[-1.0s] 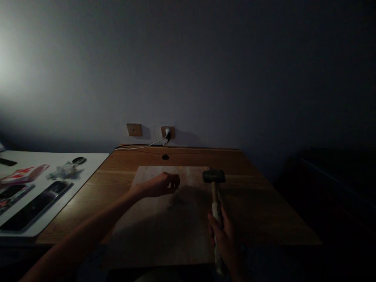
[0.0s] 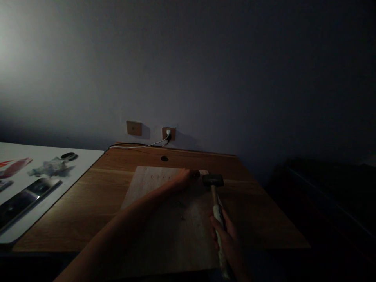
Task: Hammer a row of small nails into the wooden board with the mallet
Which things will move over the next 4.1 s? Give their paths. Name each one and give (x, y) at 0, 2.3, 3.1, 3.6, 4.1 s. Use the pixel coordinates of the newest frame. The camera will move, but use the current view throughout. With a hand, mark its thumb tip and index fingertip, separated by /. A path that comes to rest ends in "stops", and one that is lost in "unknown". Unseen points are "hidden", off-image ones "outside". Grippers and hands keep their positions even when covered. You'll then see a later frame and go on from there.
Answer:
rubber mallet with pale handle: (217, 210) (213, 201) (216, 203) stops
left hand: (194, 178)/(198, 178) (196, 180)/(200, 172) (183, 213)/(185, 208) (190, 186)/(194, 188) (188, 177)/(190, 178)
right hand: (210, 213)/(212, 206) (206, 202)/(209, 192) (208, 201)/(212, 194) (209, 201)/(211, 195) (209, 201)/(210, 197)

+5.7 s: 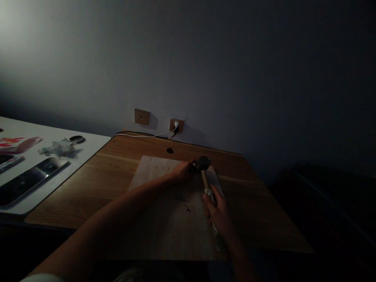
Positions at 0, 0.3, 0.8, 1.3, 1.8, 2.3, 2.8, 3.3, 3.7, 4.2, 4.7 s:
rubber mallet with pale handle: (209, 193) (208, 194) (212, 200) (217, 211) (217, 212) (218, 211) (217, 211) (217, 211) (210, 201) (201, 191) (201, 192)
left hand: (192, 172)/(197, 166) (192, 173)/(198, 165) (191, 173)/(195, 167) (181, 203)/(182, 201) (182, 172)/(187, 173) (183, 170)/(186, 173) (185, 170)/(186, 174) (186, 171)/(189, 172) (184, 171)/(188, 171) (185, 171)/(190, 162) (185, 172)/(190, 163)
right hand: (203, 193)/(206, 184) (203, 193)/(205, 184) (207, 199)/(209, 190) (211, 213)/(212, 202) (211, 211)/(212, 203) (212, 211)/(213, 202) (212, 210)/(212, 201) (210, 209)/(212, 202) (202, 198)/(202, 199) (193, 188)/(196, 192) (193, 189)/(196, 192)

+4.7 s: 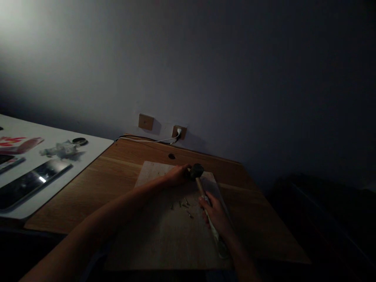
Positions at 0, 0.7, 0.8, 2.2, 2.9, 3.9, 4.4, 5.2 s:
rubber mallet with pale handle: (206, 200) (215, 217) (216, 217) (209, 205) (198, 197) (213, 219) stops
small metal nail: (180, 204) (180, 204) (180, 204) (180, 204) (180, 204) hidden hidden (178, 172)
left hand: (187, 178)/(193, 170) (183, 202)/(187, 203) (183, 198)/(187, 199) (181, 177)/(187, 172) (180, 177)/(186, 167) (175, 210)/(181, 204) (175, 209)/(179, 207) (173, 173)/(175, 176)
right hand: (198, 196)/(200, 200) (207, 212)/(207, 211) (208, 212)/(206, 212) (202, 202)/(203, 208) (192, 195)/(193, 199) (208, 216)/(206, 212) stops

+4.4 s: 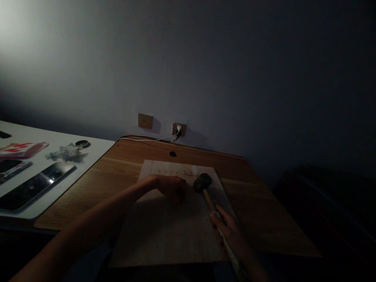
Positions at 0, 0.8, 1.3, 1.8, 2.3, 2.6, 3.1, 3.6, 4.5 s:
rubber mallet with pale handle: (215, 214) (215, 214) (215, 214) (211, 208) (193, 190) (192, 191) (204, 201) (212, 210) (211, 210)
small metal nail: (187, 203) (187, 203) (187, 203) (187, 203) (187, 203) (187, 203) hidden hidden (174, 169)
left hand: (176, 205)/(181, 203) (173, 171)/(176, 173) (175, 170)/(177, 173) (175, 173)/(180, 171) (176, 172)/(180, 165) (176, 172)/(180, 164) (177, 183)/(178, 182) (178, 184)/(180, 187) (169, 170)/(173, 172)
right hand: (209, 211)/(208, 208) (209, 211)/(208, 209) (209, 211)/(208, 208) (204, 206)/(204, 206) (186, 187)/(188, 193) (184, 188)/(186, 192) (196, 197)/(198, 202) (206, 207)/(205, 210) (206, 207)/(204, 205)

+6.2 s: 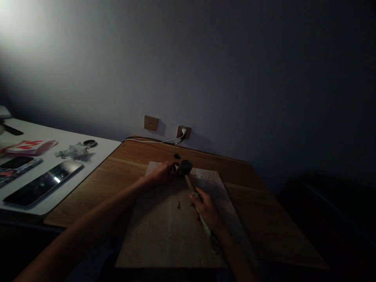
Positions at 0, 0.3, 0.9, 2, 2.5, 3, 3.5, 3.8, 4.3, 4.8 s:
rubber mallet with pale handle: (196, 197) (213, 211) (215, 216) (193, 193) (187, 191) (196, 198) (200, 206) (197, 206) (196, 206) (184, 190)
small metal nail: hidden hidden (181, 178) (172, 168) (170, 169) (170, 171) stops
small metal nail: (179, 205) (179, 205) (179, 205) (179, 205) (179, 205) (172, 189) (166, 175) (164, 169) stops
left hand: (174, 174)/(178, 167) (190, 202)/(193, 200) (179, 181)/(184, 181) (168, 173)/(174, 167) (169, 173)/(172, 165) (169, 175)/(172, 172) (178, 200)/(181, 203) (162, 169)/(165, 168) (162, 172)/(166, 171) (163, 173)/(164, 171)
right hand: (189, 193)/(190, 198) (206, 209)/(203, 206) (210, 213)/(209, 208) (186, 189)/(188, 194) (180, 189)/(182, 192) (188, 194)/(189, 199) (193, 203)/(192, 199) (191, 204)/(191, 208) (188, 203)/(188, 204) (176, 188)/(179, 193)

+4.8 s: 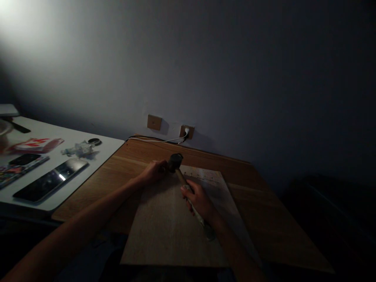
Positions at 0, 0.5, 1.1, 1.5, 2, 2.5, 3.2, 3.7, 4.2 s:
rubber mallet with pale handle: (187, 190) (184, 189) (184, 190) (208, 220) (196, 218) (193, 217) stops
pale wooden board: (185, 207) (185, 207) (185, 207) (185, 207) (185, 207) (186, 210) (233, 209) (253, 211) (237, 207)
left hand: (166, 172)/(167, 170) (167, 172)/(169, 162) (166, 172)/(170, 162) (166, 173)/(170, 163) (166, 173)/(169, 164) (145, 191)/(153, 183) (196, 223)/(205, 206) (228, 230)/(236, 213) (213, 223)/(218, 208)
right hand: (180, 187)/(182, 192) (177, 186)/(178, 190) (177, 188)/(180, 192) (206, 206)/(201, 208) (196, 228)/(193, 214) (211, 230)/(203, 218) (261, 224)/(256, 222) (307, 243)/(309, 241) (311, 248)/(302, 237)

